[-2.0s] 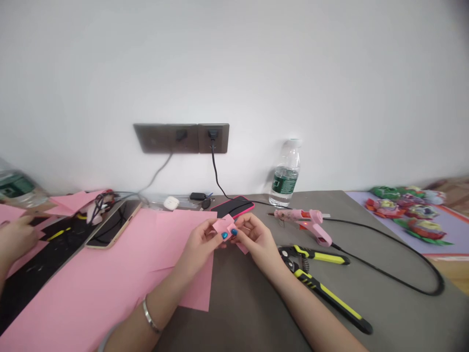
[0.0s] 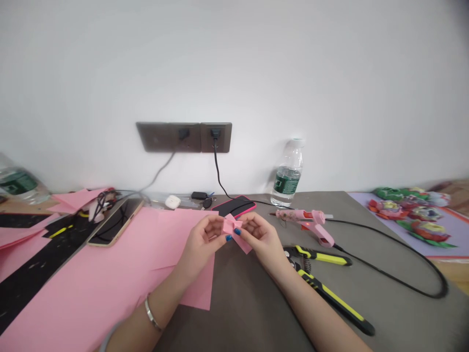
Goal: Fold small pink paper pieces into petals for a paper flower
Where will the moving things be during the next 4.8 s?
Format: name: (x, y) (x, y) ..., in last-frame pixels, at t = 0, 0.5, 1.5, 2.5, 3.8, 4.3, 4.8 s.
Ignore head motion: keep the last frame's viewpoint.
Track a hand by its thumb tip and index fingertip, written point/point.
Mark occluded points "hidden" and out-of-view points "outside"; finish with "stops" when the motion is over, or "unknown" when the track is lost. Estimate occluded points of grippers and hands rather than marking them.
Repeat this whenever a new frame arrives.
left hand: (231, 234)/(226, 222) (227, 230)/(222, 219) (229, 233)/(223, 226) (223, 232)/(221, 223) (233, 241)/(235, 235) (232, 235)/(225, 226) (228, 231)/(224, 222)
right hand: (236, 229)/(240, 225) (235, 228)/(238, 231) (237, 228)/(239, 229) (236, 230)/(238, 231) (241, 226)/(243, 224) (239, 227)/(242, 229) (233, 234)/(230, 229)

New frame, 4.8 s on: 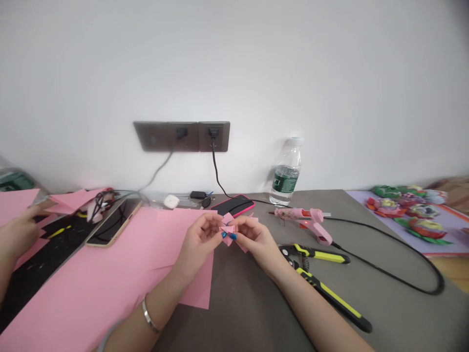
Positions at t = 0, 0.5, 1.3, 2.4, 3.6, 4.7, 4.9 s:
left hand: (226, 230)/(223, 221) (222, 224)/(223, 222) (228, 233)/(227, 227) (226, 228)/(224, 233) (230, 230)/(224, 239) stops
right hand: (231, 233)/(228, 228) (234, 226)/(235, 229) (229, 237)/(230, 226) (235, 225)/(232, 226) (228, 231)/(227, 225) (224, 238)/(226, 242) (225, 239)/(224, 243)

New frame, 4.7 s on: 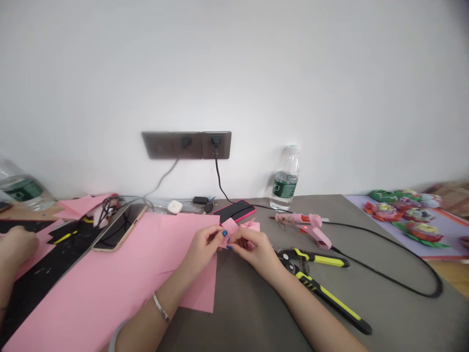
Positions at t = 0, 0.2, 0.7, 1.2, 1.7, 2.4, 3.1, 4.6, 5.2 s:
small folded pink paper petal: (229, 231) (228, 232) (229, 233) (229, 233) (226, 234) (231, 235) (230, 232) (213, 225) (210, 226)
left hand: (229, 230)/(227, 243) (229, 230)/(229, 243) (228, 231)/(234, 233) (229, 234)/(230, 234) (227, 226)/(230, 229) (233, 239)/(232, 229) (226, 228)/(228, 223) (215, 220)/(211, 221) (214, 229)/(216, 218)
right hand: (227, 243)/(229, 246) (228, 243)/(227, 247) (233, 237)/(233, 241) (234, 236)/(232, 240) (233, 238)/(231, 240) (239, 230)/(239, 237) (239, 232)/(232, 234) (252, 221)/(245, 220) (249, 230)/(247, 225)

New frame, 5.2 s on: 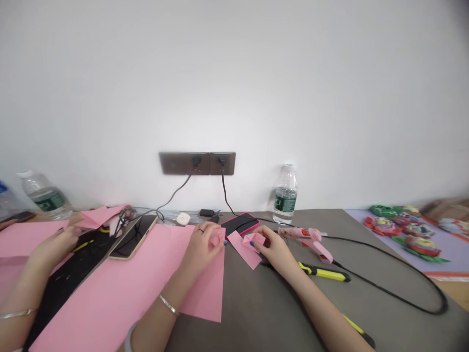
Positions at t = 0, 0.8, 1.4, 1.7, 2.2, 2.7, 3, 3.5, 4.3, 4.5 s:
small folded pink paper petal: (256, 240) (236, 244) (167, 203) (163, 209) (168, 219) (166, 222) (166, 221) (186, 220) (111, 226) (90, 231)
left hand: (221, 240)/(223, 229) (239, 251)/(234, 251) (172, 208)/(166, 209) (150, 208)/(153, 204) (68, 215)/(54, 217) (153, 215)/(157, 210) (167, 212)/(171, 209) (189, 220)/(185, 225) (129, 223)/(120, 227) (99, 231)/(93, 232)
right hand: (254, 242)/(252, 237) (242, 241)/(245, 249) (252, 233)/(246, 236) (250, 233)/(243, 235) (248, 234)/(242, 236) (248, 234)/(241, 237) (247, 235)/(242, 237) (244, 238)/(238, 241) (230, 263)/(218, 250) (230, 263)/(219, 249)

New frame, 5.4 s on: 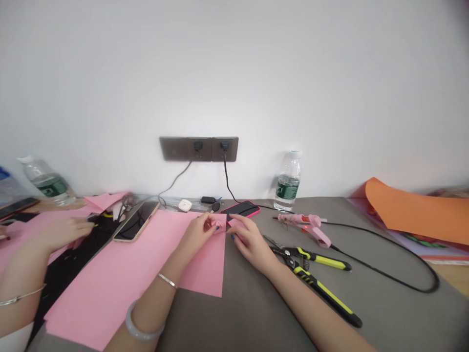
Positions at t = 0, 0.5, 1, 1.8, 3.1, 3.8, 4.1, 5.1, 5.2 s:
small folded pink paper petal: (221, 222) (234, 228) (214, 215) (202, 204) stops
square pink paper sheet: (183, 230) (183, 230) (183, 230) (197, 242) (223, 222) (229, 229) (227, 226) (237, 218) (235, 218)
narrow pink paper strip: hidden hidden (242, 233) (241, 223) hidden hidden hidden hidden hidden
left hand: (216, 225)/(217, 226) (233, 229)/(228, 231) (210, 214)/(208, 210) (181, 222)/(175, 206) (216, 218)/(212, 220) (214, 227)/(225, 219) (214, 222)/(217, 224) (214, 226)/(226, 215) (212, 226)/(226, 216)
right hand: (237, 237)/(225, 235) (233, 226)/(233, 231) (244, 220)/(243, 225) (252, 215)/(254, 206) (238, 221)/(233, 223) (247, 220)/(237, 222) (243, 217)/(239, 209) (255, 207)/(245, 209) (252, 210)/(243, 208)

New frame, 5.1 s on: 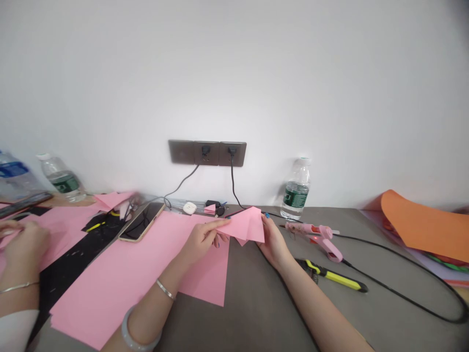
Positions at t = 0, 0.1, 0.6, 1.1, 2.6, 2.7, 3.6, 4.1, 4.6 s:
square pink paper sheet: (244, 226) (243, 226) (245, 229) (240, 217) (255, 218) (254, 217) stops
left hand: (218, 230)/(231, 221) (216, 231)/(230, 221) (229, 238)/(230, 218) (227, 227)/(230, 225) (233, 237)/(235, 240) (234, 236)/(233, 242) (235, 236)/(237, 244) (235, 233)/(234, 246) (234, 239)/(234, 256)
right hand: (261, 214)/(251, 215) (257, 217)/(248, 214) (248, 223)/(247, 219) (252, 222)/(246, 218) (251, 220)/(251, 216) (249, 220)/(249, 221) (247, 220)/(248, 228) (244, 223)/(247, 233) (246, 222)/(249, 234)

